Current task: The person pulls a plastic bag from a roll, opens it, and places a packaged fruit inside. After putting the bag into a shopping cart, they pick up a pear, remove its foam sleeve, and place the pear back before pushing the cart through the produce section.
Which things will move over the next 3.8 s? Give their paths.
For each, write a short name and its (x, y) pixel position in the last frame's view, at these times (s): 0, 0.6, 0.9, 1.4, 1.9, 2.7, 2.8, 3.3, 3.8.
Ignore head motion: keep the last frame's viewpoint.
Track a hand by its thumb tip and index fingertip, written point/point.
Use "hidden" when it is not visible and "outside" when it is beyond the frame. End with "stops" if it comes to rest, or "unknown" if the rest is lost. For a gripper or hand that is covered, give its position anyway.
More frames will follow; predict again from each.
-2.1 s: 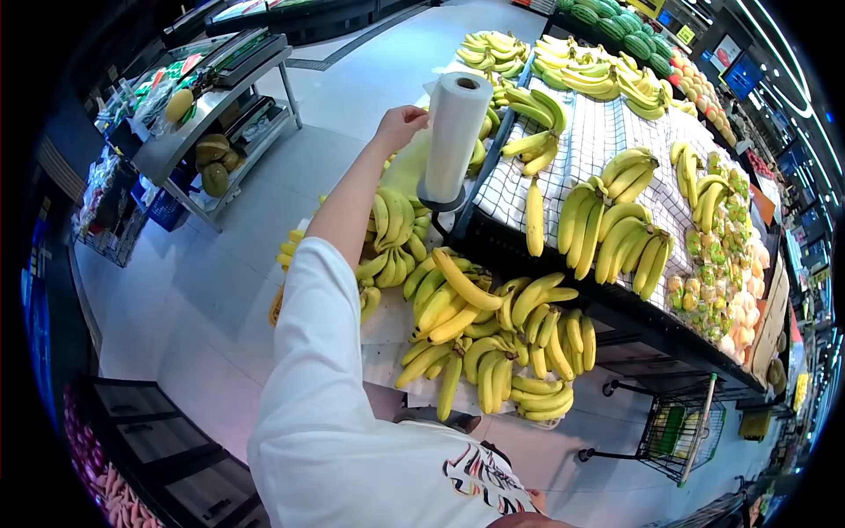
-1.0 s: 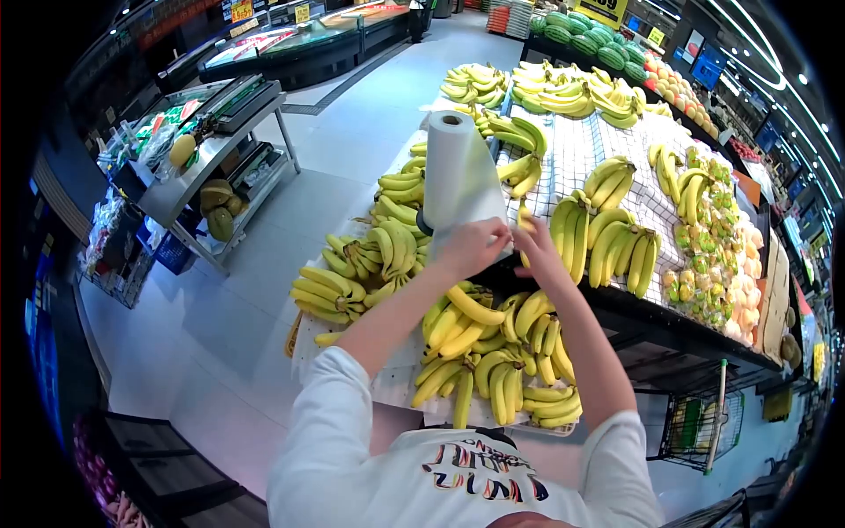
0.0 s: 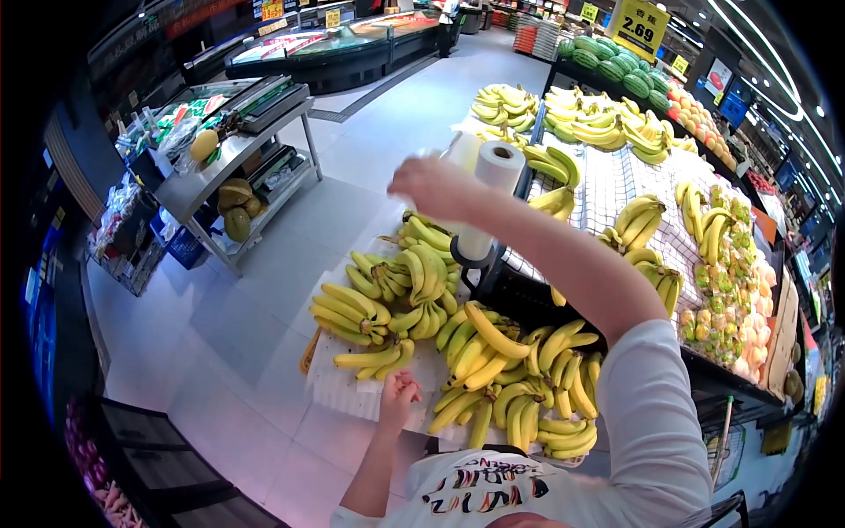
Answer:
clear plastic produce bag: (452, 165) (502, 301) (542, 304) (566, 304) (548, 283) (546, 274) (545, 277) (545, 296) (552, 319)
left hand: (414, 386)/(408, 372) (473, 322)/(455, 303) (523, 334)/(531, 343) (548, 340)/(547, 348) (555, 192)/(571, 175) (554, 202)/(552, 201) (555, 197)/(552, 197) (522, 231)/(541, 203) (528, 196)/(525, 196)
right hand: (410, 198)/(399, 195) (537, 400)/(535, 397) (591, 400)/(569, 400) (568, 231)/(578, 229) (567, 229)/(566, 233) (571, 208)/(562, 217) (576, 209)/(567, 217) (557, 238)/(559, 242) (586, 294)/(586, 301)

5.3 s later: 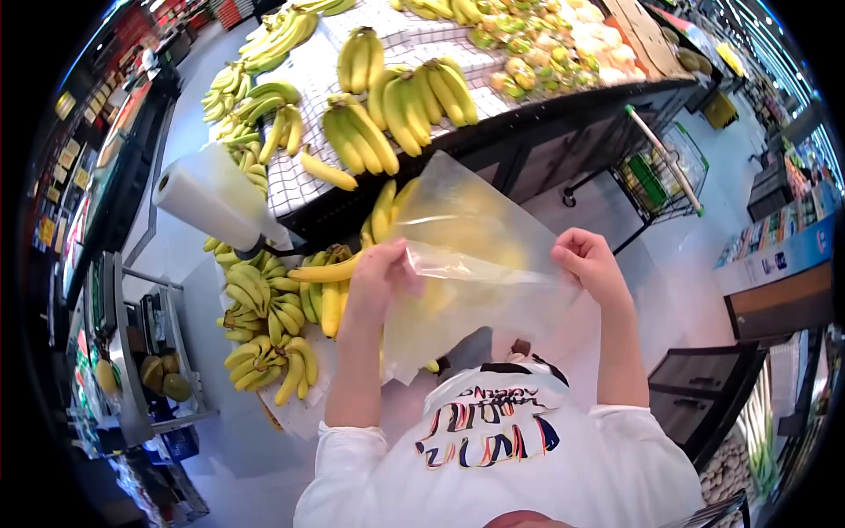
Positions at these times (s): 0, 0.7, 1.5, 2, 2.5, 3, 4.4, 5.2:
clear plastic produce bag: (473, 264) (662, 243) (665, 148) (668, 116) (667, 101) (650, 92) (648, 75) (677, 72)
left hand: (394, 239)/(410, 264) (607, 170)/(616, 173) (606, 90)/(614, 98) (635, 100)/(631, 96) (659, 95)/(657, 98) (628, 90)/(628, 88) (633, 67)/(634, 54) (663, 65)/(672, 54)
right hand: (553, 253)/(553, 253) (701, 257)/(687, 246) (702, 177)/(700, 178) (688, 113)/(694, 122) (664, 89)/(669, 96) (668, 92)/(671, 93) (665, 81)/(660, 76) (695, 92)/(698, 85)

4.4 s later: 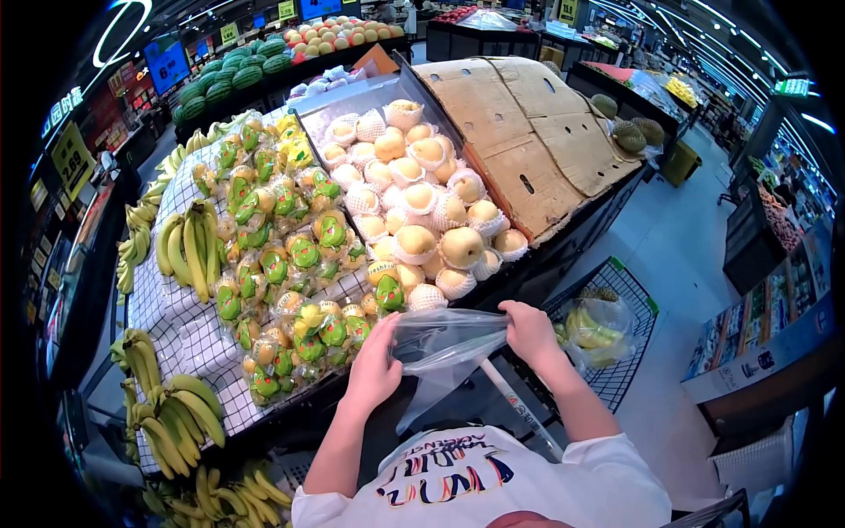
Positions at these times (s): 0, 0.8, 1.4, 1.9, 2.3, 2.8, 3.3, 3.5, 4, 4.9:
clear plastic produce bag: (446, 346) (518, 331) (523, 327) (519, 351) (516, 363) (532, 309) (544, 336) (542, 327) (505, 339) (507, 349)
left hand: (391, 359)/(401, 319) (461, 344)/(492, 303) (510, 395)/(556, 364) (499, 399)/(516, 396) (470, 386)/(504, 372) (487, 353)/(520, 324) (496, 347)/(513, 304) (507, 333)/(518, 287) (479, 365)/(471, 325) (481, 381)/(493, 359)
right hand: (514, 318)/(504, 307) (579, 341)/(594, 318) (505, 336)/(493, 320) (520, 393)/(521, 376) (531, 386)/(534, 351) (536, 367)/(548, 352) (563, 389)/(571, 397) (562, 385)/(563, 384) (527, 354)/(532, 348) (528, 348)/(534, 344)

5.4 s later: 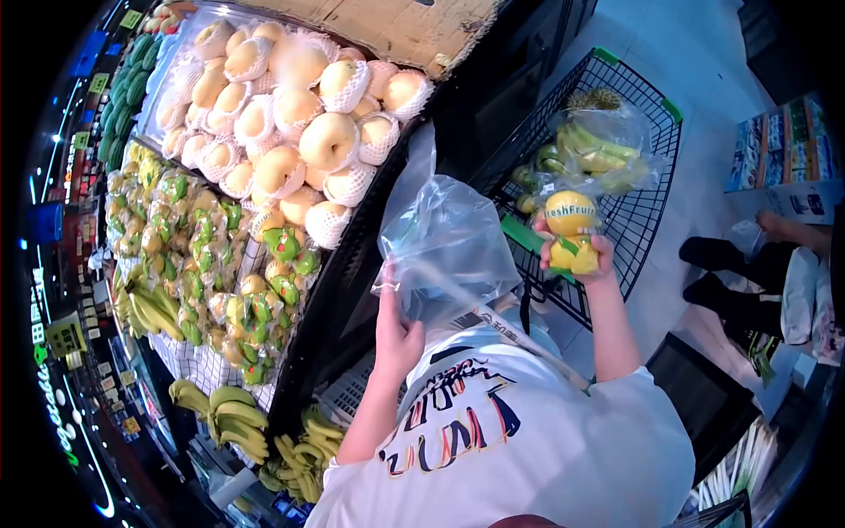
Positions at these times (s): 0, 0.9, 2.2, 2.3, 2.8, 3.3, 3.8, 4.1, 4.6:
clear plastic produce bag: (446, 240) (500, 226) (422, 210) (438, 196) (446, 178) (443, 182) (447, 185) (445, 181) (424, 203)
wrapped lemon with green label: (570, 231) (495, 198) (448, 170) (463, 157) (468, 153) (462, 158) (461, 155) (455, 151) (402, 181)
wrapped lemon with green label: hidden hidden hidden hidden hidden hidden (533, 169) (555, 168) (564, 221)
left hand: (412, 323)/(385, 263) (474, 354)/(538, 320) (368, 239)/(363, 141) (369, 233)/(358, 138) (401, 200)/(352, 142) (404, 188)/(352, 146) (390, 223)/(354, 162) (388, 223)/(364, 155) (375, 226)/(377, 141)
right hand: (599, 238)/(546, 218) (512, 183)/(495, 179) (568, 174)/(564, 173) (530, 196)/(532, 191) (514, 179)/(520, 162) (519, 174)/(523, 166) (525, 177)/(543, 162) (545, 171)/(573, 162) (604, 205)/(551, 168)

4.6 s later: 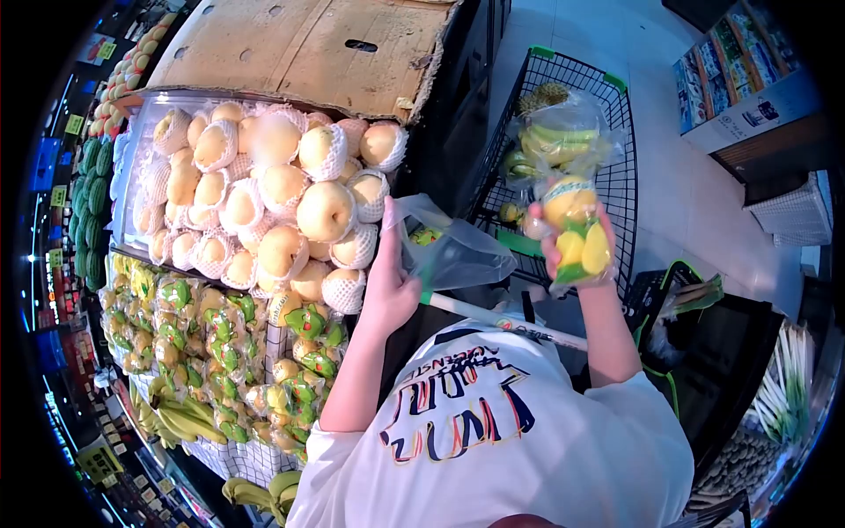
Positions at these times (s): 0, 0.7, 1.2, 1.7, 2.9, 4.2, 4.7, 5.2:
clear plastic produce bag: (449, 248) (409, 266) (413, 277) (434, 278) (445, 223) (438, 253) (455, 265) (436, 263)
wrapped lemon with green label: (422, 234) (390, 277) hidden hidden hidden hidden hidden hidden
wrapped lemon with green label: (574, 227) (456, 269) (430, 256) hidden (447, 196) (424, 234) (432, 231) (439, 227)
wrapped lemon with green label: (511, 214) (511, 214) (511, 214) (511, 214) hidden (501, 258) (429, 259) (426, 262)
left hand: (408, 281)/(388, 202) (418, 314)/(433, 246) (428, 330)/(449, 261) (412, 314)/(392, 235) (438, 254)/(376, 228) (421, 303)/(397, 227) (425, 312)/(412, 236) (406, 312)/(386, 240)
right hand: (602, 202)/(551, 184) (435, 240)/(431, 253) (437, 242)/(427, 246) (406, 264)/(403, 253) (504, 219)/(499, 212) (528, 247)/(508, 232) (417, 286)/(418, 247) (429, 304)/(415, 292)

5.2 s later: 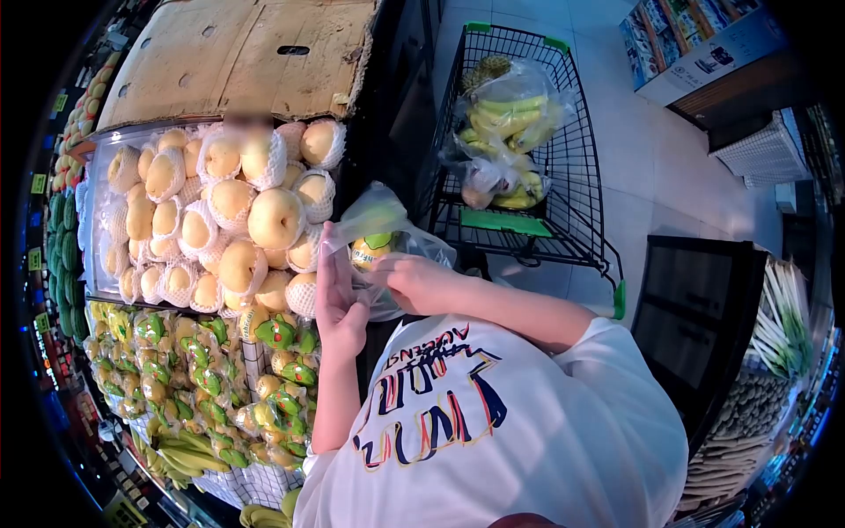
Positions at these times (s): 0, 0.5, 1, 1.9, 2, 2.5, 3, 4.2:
clear plastic produce bag: (383, 248) (390, 228) (379, 218) (388, 216) (395, 220) (402, 221) (404, 223) (401, 231)
wrapped lemon with green label: (380, 211) (401, 180) (382, 177) (392, 178) (397, 177) (412, 176) (414, 182) (408, 189)
wrapped lemon with green label: (374, 249) (394, 173) (374, 171) (383, 167) (387, 167) (409, 170) (407, 180) (398, 187)
small plastic bag of red and foam-netted fruit: (488, 178) (488, 178) (486, 177) (461, 157) (460, 155) (462, 172) (466, 161) (466, 161)
left hand: (363, 303)/(328, 233) (364, 296)/(320, 240) (371, 287)/(314, 252) (376, 290)/(324, 247) (378, 285)/(323, 248) (377, 280)/(325, 239) (385, 273)/(326, 235) (378, 285)/(324, 254)
right hand: (388, 293)/(372, 283) (454, 176)/(468, 131) (491, 161)/(489, 159) (467, 160)/(463, 158) (461, 164)/(456, 162) (450, 186)/(454, 183) (526, 188)/(541, 171) (535, 179)/(542, 171)

